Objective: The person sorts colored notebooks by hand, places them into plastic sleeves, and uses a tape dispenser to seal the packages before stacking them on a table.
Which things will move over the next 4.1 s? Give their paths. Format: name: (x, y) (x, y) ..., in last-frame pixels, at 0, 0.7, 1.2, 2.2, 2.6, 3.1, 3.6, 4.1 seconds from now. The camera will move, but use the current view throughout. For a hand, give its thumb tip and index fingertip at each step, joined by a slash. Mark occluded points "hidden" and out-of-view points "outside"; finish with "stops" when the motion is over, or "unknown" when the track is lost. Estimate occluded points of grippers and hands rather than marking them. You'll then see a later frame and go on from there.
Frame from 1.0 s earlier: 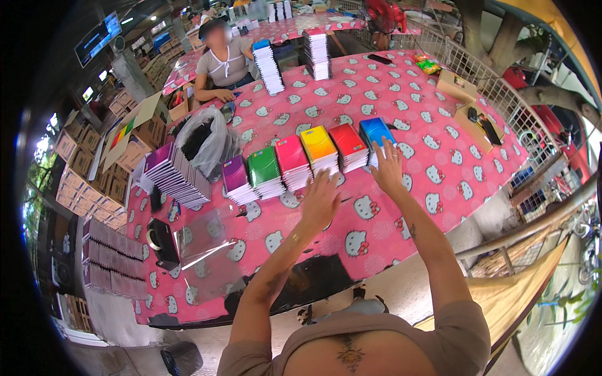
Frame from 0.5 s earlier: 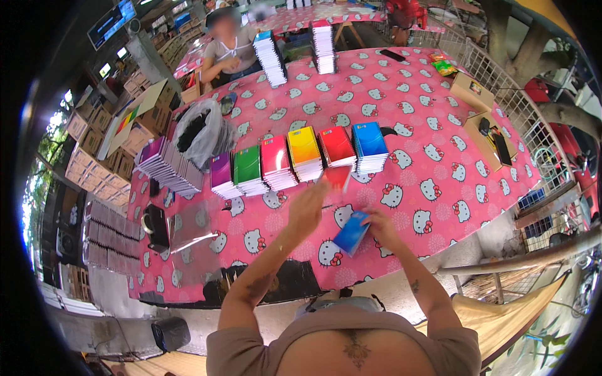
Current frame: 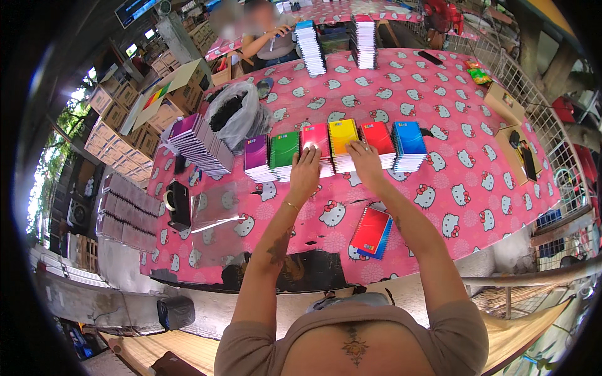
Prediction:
yellow spiral notebook: (343, 136) (371, 235) (371, 235) hidden hidden hidden hidden hidden
pink spiral notebook: (315, 140) (356, 240) (356, 240) hidden hidden hidden hidden hidden
pink spiral notebook: hidden (309, 149) (355, 221) (364, 256) (364, 256) hidden hidden hidden
green spiral notebook: (284, 149) (284, 149) (309, 219) hidden hidden hidden hidden hidden
blue spiral notebook: (409, 138) (409, 138) (409, 138) (388, 229) (381, 224) (375, 210) (381, 216) (377, 245)
yellow spiral notebook: hidden (337, 144) (337, 144) (367, 231) (361, 231) hidden hidden hidden
purple spiral notebook: (256, 152) (256, 152) (256, 152) (256, 152) (245, 157) (367, 234) (374, 243) hidden
left hand: (319, 163)/(319, 149) (325, 189)/(323, 178) (305, 192)/(310, 188) (359, 234)/(356, 216) (242, 167)/(230, 168) (358, 212)/(360, 193) (355, 228)/(351, 218) (376, 240)/(374, 229)
right hand: (354, 158)/(347, 144) (333, 179)/(330, 162) (375, 210)/(366, 203) (395, 231)/(398, 224) (372, 234)/(391, 220) (380, 214)/(377, 210) (373, 233)/(372, 225) (396, 232)/(394, 215)

